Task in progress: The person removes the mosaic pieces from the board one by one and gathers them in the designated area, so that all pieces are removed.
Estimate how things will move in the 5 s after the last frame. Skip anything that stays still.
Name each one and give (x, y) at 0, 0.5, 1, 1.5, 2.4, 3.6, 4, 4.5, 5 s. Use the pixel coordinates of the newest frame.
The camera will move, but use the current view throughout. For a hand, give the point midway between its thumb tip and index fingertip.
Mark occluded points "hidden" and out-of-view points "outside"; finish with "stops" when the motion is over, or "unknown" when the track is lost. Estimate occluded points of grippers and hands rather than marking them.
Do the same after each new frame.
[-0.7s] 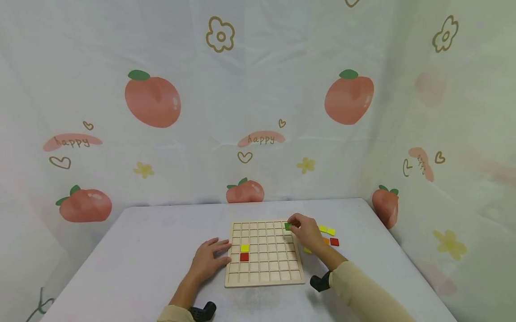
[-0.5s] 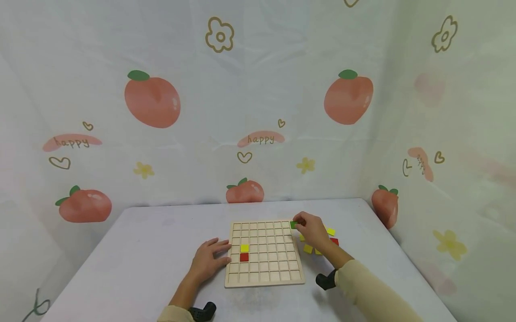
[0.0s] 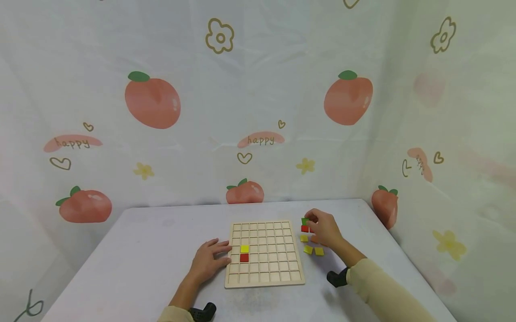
green square tile: (305, 221) (317, 225) (324, 240) (328, 250) stops
right hand: (304, 222) (317, 226) (326, 242) (330, 250) (323, 241) (284, 236) (274, 239) (261, 245) (247, 250)

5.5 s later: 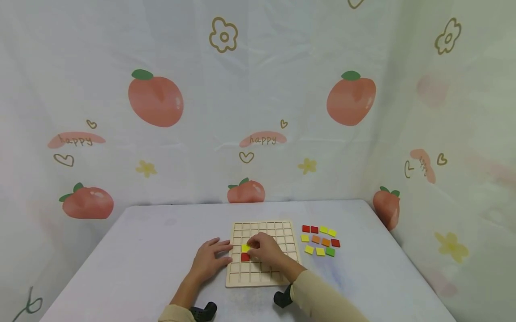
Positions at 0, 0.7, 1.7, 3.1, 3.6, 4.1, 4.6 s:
yellow square tile: (245, 248) (245, 248) (250, 249) (297, 242) (318, 243) (335, 248) (341, 251)
right hand: (244, 252) (245, 252) (248, 250) (294, 242) (317, 242) (335, 247) (342, 251)

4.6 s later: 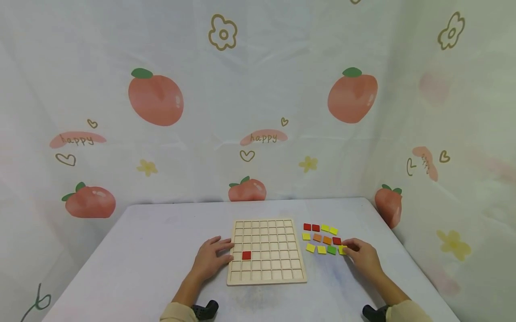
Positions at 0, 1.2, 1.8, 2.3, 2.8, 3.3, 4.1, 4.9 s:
right hand: (343, 250) (320, 230) (298, 229) (283, 233) (267, 239) (250, 244) (243, 258) (243, 257)

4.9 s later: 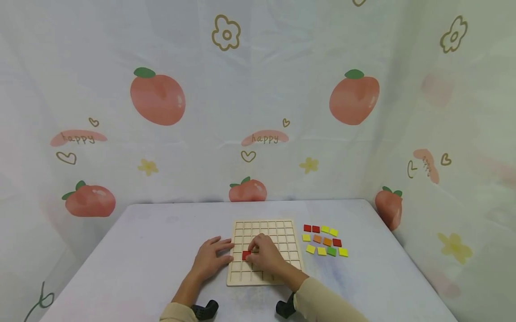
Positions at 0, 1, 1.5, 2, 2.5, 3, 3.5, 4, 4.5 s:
red square tile: (246, 255) (253, 250) (269, 242) (287, 238) (311, 237) (331, 236) (342, 236) stops
right hand: (244, 258) (250, 251) (265, 243) (285, 238) (310, 237) (330, 235) (343, 237) stops

